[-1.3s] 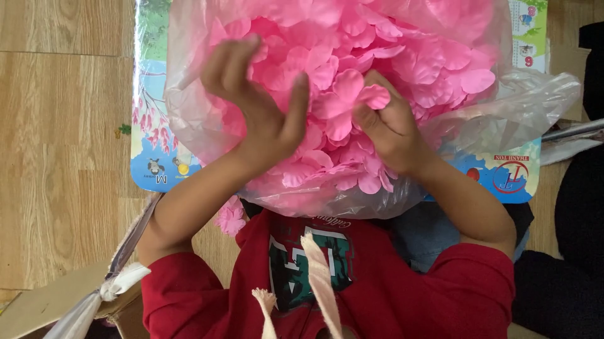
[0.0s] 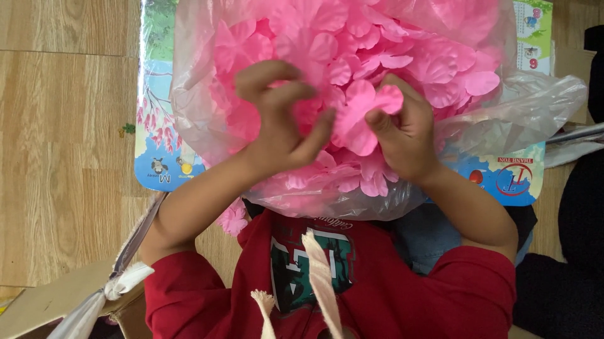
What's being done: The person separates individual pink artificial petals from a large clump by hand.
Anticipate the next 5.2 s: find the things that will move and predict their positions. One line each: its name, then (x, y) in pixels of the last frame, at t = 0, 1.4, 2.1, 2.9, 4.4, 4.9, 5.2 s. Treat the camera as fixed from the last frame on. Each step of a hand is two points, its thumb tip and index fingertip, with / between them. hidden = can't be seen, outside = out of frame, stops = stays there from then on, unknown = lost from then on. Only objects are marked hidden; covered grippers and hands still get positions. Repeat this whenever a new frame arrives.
stack of pink fabric petals: (366, 115) (374, 115) (377, 111) (369, 115) (385, 111) (410, 87) (384, 111)
left hand: (329, 104)/(307, 92) (367, 141)/(349, 113) (343, 107)/(332, 73) (330, 103)/(355, 104) (344, 129)/(306, 114) (325, 93)/(281, 34) (357, 125)/(340, 56)
right hand: (372, 111)/(384, 124) (362, 129)/(389, 127) (368, 103)/(390, 122) (369, 107)/(381, 122) (376, 103)/(373, 117) (422, 78)/(411, 89) (387, 102)/(377, 118)

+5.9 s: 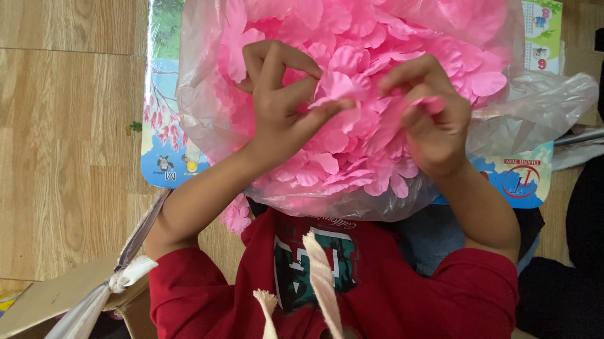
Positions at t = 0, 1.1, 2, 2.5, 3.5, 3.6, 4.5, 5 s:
stack of pink fabric petals: (408, 111) (417, 105) (390, 113) (400, 121) (379, 107) (379, 107) (371, 109) (384, 110)
single pink fabric petal: (340, 94) (358, 92) hidden hidden hidden hidden hidden hidden
left hand: (353, 104)/(310, 107) (347, 94)/(322, 111) (368, 152)/(361, 104) (336, 80)/(335, 93) (361, 106)/(350, 105) (359, 106)/(349, 107) (341, 88)/(336, 95) (324, 76)/(321, 85)
right hand: (412, 101)/(392, 119) (427, 94)/(417, 111) (390, 117)/(395, 121) (390, 119)/(403, 128) (374, 105)/(380, 109) (376, 108)/(385, 114) (360, 132)/(385, 121) (371, 110)/(392, 125)

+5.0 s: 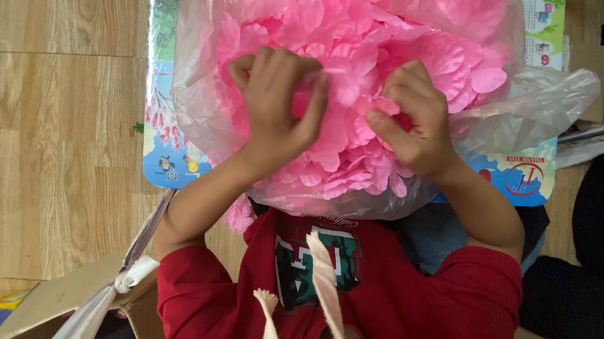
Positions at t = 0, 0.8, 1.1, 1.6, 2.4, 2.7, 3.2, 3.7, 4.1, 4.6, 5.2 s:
clear plastic bag of pink petals: (352, 102) (352, 102) (352, 102) (352, 102) (352, 102) (352, 102) (339, 103) (338, 107) (331, 112) stops
stack of pink fabric petals: (383, 109) (387, 110) (379, 108) (371, 107) (378, 97) (378, 97) hidden hidden hidden hidden hidden
left hand: (322, 75)/(318, 85) (377, 122)/(358, 108) (352, 92)/(349, 98) (316, 104)/(318, 106) (337, 99)/(319, 96) (327, 191)/(299, 184) (309, 206)/(299, 215) (317, 255)/(312, 268) (301, 284)/(290, 299) (298, 306)/(298, 303) (348, 272)/(317, 248)
right hand: (370, 109)/(391, 124) (367, 119)/(411, 124) (357, 127)/(403, 126) (389, 106)/(404, 124) (415, 75)/(431, 58) (406, 118)/(399, 126) (342, 174)/(322, 150) (337, 164)/(297, 113) (350, 198)/(287, 126) (380, 155)/(381, 139) (403, 157)/(399, 151)

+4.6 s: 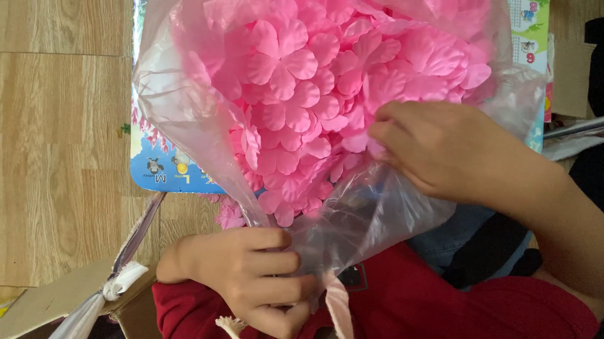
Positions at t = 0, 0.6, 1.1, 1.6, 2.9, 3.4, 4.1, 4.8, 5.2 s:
stack of pink fabric petals: hidden hidden hidden (361, 52) (415, 90) (397, 84) (409, 58) (380, 83) (416, 62)
left hand: (299, 307)/(299, 304) (349, 272)/(316, 248) (315, 30)/(332, 57) (332, 48)/(330, 36) (380, 133)/(364, 74) (382, 109)/(364, 55) (366, 102)/(367, 69) (361, 91)/(352, 95) (349, 122)/(358, 74)
right hand: (377, 153)/(379, 137) (400, 155)/(395, 149) (377, 55)/(381, 57) (376, 54)/(384, 37) (395, 76)/(417, 83) (393, 106)/(389, 72) (422, 63)/(419, 75) (377, 84)/(384, 88) (412, 72)/(417, 38)

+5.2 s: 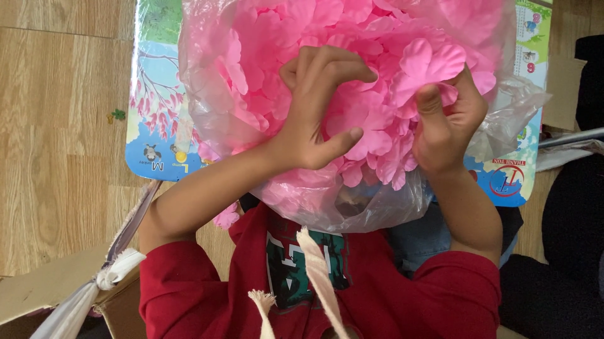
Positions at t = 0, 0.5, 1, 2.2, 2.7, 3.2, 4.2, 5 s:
stack of pink fabric petals: (427, 73) (409, 100) (402, 106) (396, 134) (412, 107) (400, 103) (403, 99) (397, 112)
single pink fabric petal: hidden hidden hidden (356, 77) (370, 67) (360, 68) hidden hidden
left hand: (362, 129)/(372, 81) (388, 118)/(381, 74) (388, 116)/(375, 114) (330, 79)/(331, 86) (328, 70)/(323, 58) (381, 117)/(375, 94) (392, 117)/(378, 100) (378, 101)/(374, 105)
right hand: (424, 83)/(428, 49) (401, 100)/(424, 114) (385, 113)/(417, 120) (386, 121)/(403, 134) (417, 87)/(402, 96) (403, 107)/(407, 114) (393, 104)/(404, 122) (388, 148)/(410, 126)

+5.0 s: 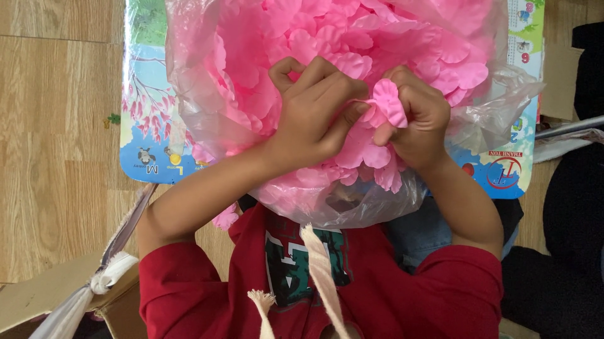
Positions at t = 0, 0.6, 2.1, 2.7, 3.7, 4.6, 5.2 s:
stack of pink fabric petals: (385, 107) (397, 115) (385, 82) (379, 84) (388, 104) (402, 89) (408, 84)
left hand: (365, 97)/(362, 101) (342, 77)/(345, 85) (373, 102)/(355, 94) (361, 93)/(349, 80) (366, 102)/(357, 108) (310, 42)/(312, 57) (316, 47)/(319, 61)
right hand: (378, 144)/(400, 121) (377, 113)/(399, 122) (377, 92)/(384, 89) (376, 92)/(380, 100) (373, 120)/(387, 118) (409, 83)/(406, 91) (416, 82)/(427, 93)

